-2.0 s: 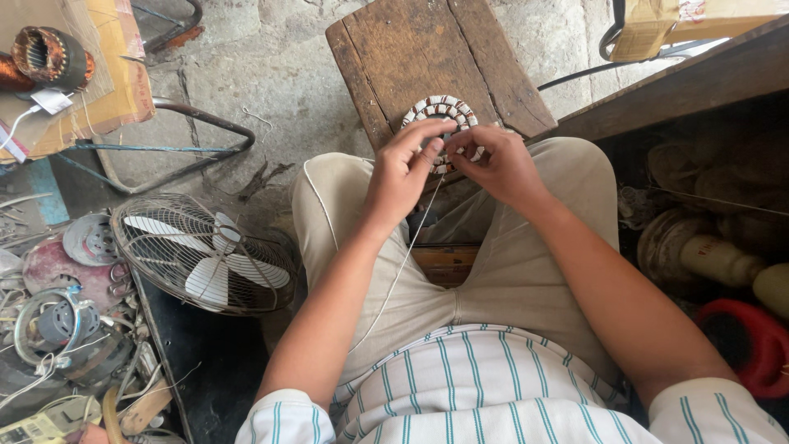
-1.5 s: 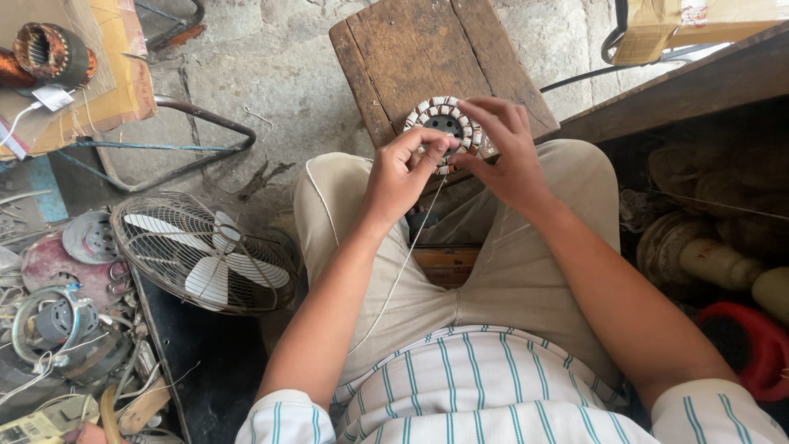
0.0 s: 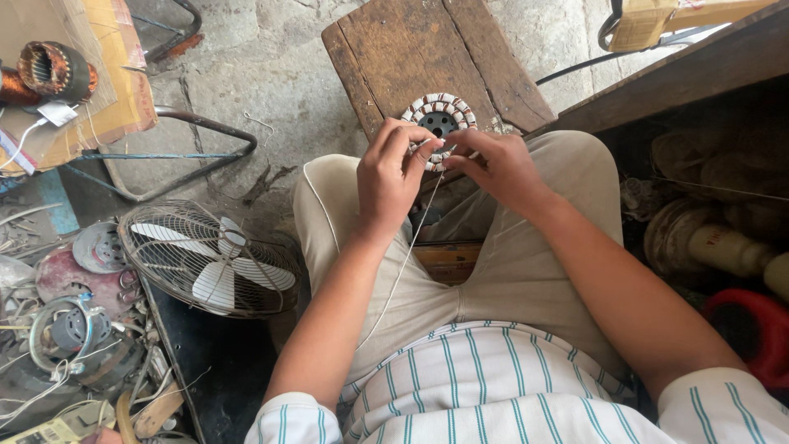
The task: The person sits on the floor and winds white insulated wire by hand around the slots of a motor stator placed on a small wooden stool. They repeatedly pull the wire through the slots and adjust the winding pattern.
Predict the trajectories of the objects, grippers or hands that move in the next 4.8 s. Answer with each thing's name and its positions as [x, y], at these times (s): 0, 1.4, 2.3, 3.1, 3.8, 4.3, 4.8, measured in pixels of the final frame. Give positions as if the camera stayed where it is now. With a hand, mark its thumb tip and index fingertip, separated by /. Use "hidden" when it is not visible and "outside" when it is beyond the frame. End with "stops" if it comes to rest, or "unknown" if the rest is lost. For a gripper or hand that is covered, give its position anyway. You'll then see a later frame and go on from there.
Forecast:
white lacing string: [408, 250] [403, 255] [409, 248] [415, 242] [422, 237] [418, 245] [423, 235]
left hand: [438, 139]/[426, 137] [446, 145]/[445, 135] [462, 172]/[449, 155] [452, 183]/[457, 169] [452, 145]/[441, 137] [459, 152]/[447, 144] [463, 159]/[460, 151]
right hand: [449, 164]/[451, 150] [455, 164]/[454, 150] [456, 169]/[453, 150] [457, 166]/[453, 154] [463, 168]/[466, 159] [459, 172]/[470, 164] [472, 265]/[476, 270]

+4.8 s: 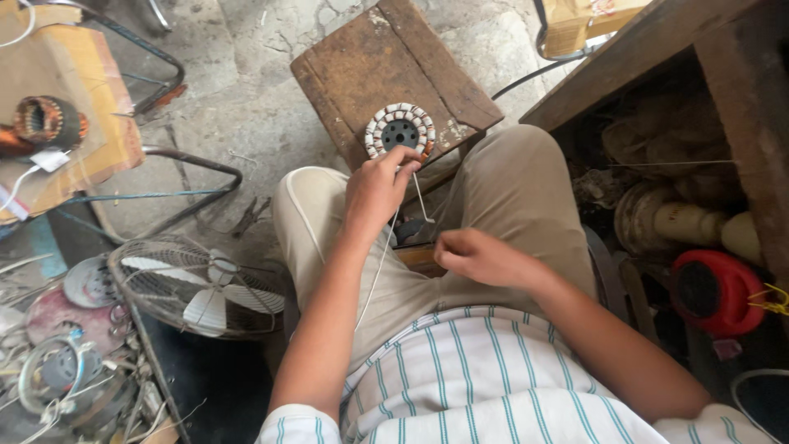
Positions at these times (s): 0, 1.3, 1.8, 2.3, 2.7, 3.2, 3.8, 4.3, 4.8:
white lacing string: [390, 237] [454, 280] [458, 285] [473, 286] [465, 278] [462, 276] [460, 269] [463, 276] [466, 285]
left hand: [417, 164]/[414, 157] [456, 294]/[466, 271] [408, 196]/[419, 172] [415, 185]/[418, 165] [427, 182]/[420, 165] [423, 186]/[418, 163] [415, 180]/[407, 160] [415, 165]/[401, 160] [408, 164]/[405, 163]
right hand: [438, 260]/[443, 265] [434, 204]/[438, 221] [519, 429]/[554, 420] outside [602, 208]/[611, 208] [433, 193]/[430, 176] [434, 205]/[442, 208] [428, 221]/[436, 222] [442, 237]/[451, 242]

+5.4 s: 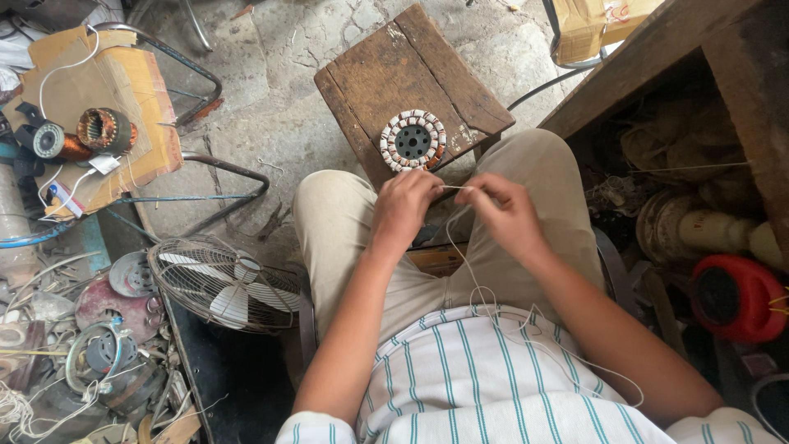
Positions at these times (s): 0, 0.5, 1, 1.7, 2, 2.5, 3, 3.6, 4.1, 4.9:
white lacing string: [465, 259] [460, 266] [392, 250] [374, 213] [415, 203] [390, 220] [394, 209] [391, 213] stops
left hand: [439, 191]/[440, 184] [401, 347]/[409, 349] [254, 371]/[277, 326] [342, 240]/[311, 211] [424, 140]/[426, 159] [420, 148]/[428, 163] [337, 123]/[354, 108] [366, 129]/[382, 116] [373, 130]/[392, 122] [374, 130]/[395, 125]
right hand: [469, 193]/[464, 201] [573, 139]/[559, 160] [582, 82]/[557, 92] [455, 146]/[433, 163] [453, 133]/[450, 154] [449, 132]/[445, 148] [445, 142]/[438, 139] [440, 149]/[441, 145] [437, 156]/[435, 148] [433, 174]/[432, 165]

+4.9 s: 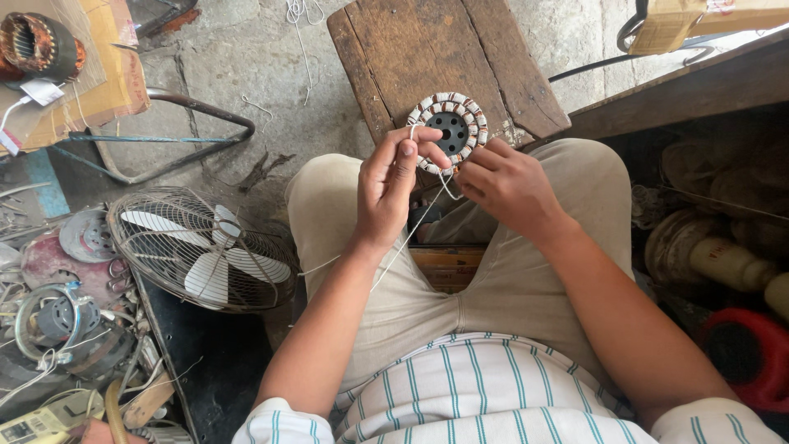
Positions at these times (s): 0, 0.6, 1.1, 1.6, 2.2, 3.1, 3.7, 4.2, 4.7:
white lacing string: [408, 238] [408, 239] [409, 237] [413, 233] [406, 240] [407, 239] [408, 240] [459, 231] [483, 294]
left hand: [408, 144]/[434, 135] [405, 143]/[433, 133] [406, 141]/[433, 131] [405, 128]/[429, 121] [408, 128]/[430, 122] [415, 128]/[436, 123] [425, 131]/[444, 125] [464, 184]/[471, 173] [472, 250]/[477, 227]
right hand: [463, 187]/[466, 180] [462, 176]/[459, 156] [455, 166]/[452, 127] [452, 163]/[446, 128] [459, 177]/[460, 157] [461, 167]/[456, 155] [462, 183]/[469, 174] [472, 312]/[474, 306] outside/[597, 434]

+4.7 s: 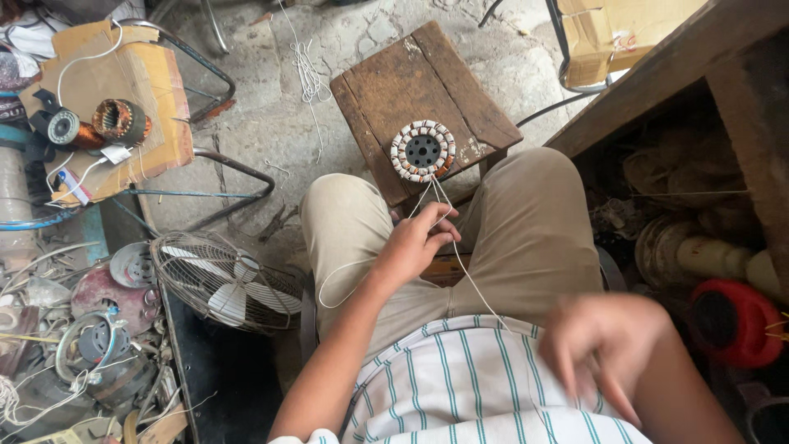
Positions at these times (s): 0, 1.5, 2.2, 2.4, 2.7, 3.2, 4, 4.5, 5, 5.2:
white lacing string: [459, 259] [475, 259] [476, 271] [444, 226] [447, 245] [447, 250] [487, 228] [522, 187] [522, 196] [511, 194]
left hand: [451, 234]/[453, 214] [453, 194]/[440, 169] [434, 179]/[441, 169] [430, 175]/[439, 169] [425, 170]/[429, 164] [420, 178]/[424, 162] [440, 186]/[440, 174] [437, 160]/[432, 161] [428, 157]/[426, 156] [398, 141]/[402, 141]
right hand: [584, 358]/[564, 358] [554, 330]/[560, 326] [449, 211]/[457, 232] [446, 248]/[462, 265] [454, 298]/[478, 311] [457, 331]/[483, 340] [523, 267]/[539, 291] [612, 210]/[585, 243] [612, 230]/[585, 264] [618, 236]/[593, 269]

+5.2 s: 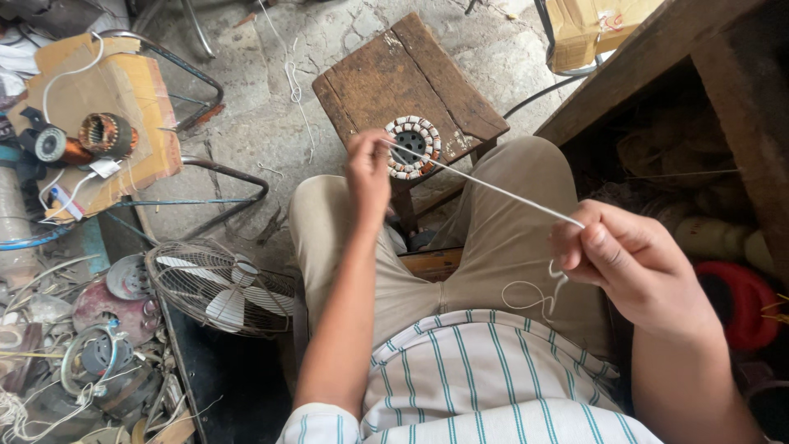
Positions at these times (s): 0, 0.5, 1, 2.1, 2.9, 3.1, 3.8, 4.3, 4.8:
white lacing string: [493, 187] [392, 147] [339, 199] [356, 184] [350, 192] stops
left hand: [385, 141]/[389, 140] [181, 127]/[185, 126] [60, 298]/[59, 295] [431, 180]/[422, 163] [418, 176]/[412, 171] [413, 165]/[406, 161] [425, 183]/[421, 169] [428, 174]/[423, 173] [430, 176]/[432, 164]
right hand: [594, 224]/[571, 259] [638, 161]/[624, 204] [613, 107]/[598, 122] [446, 141]/[433, 139] [440, 161]/[439, 155] [448, 148]/[449, 148] [449, 151]/[452, 149] stops

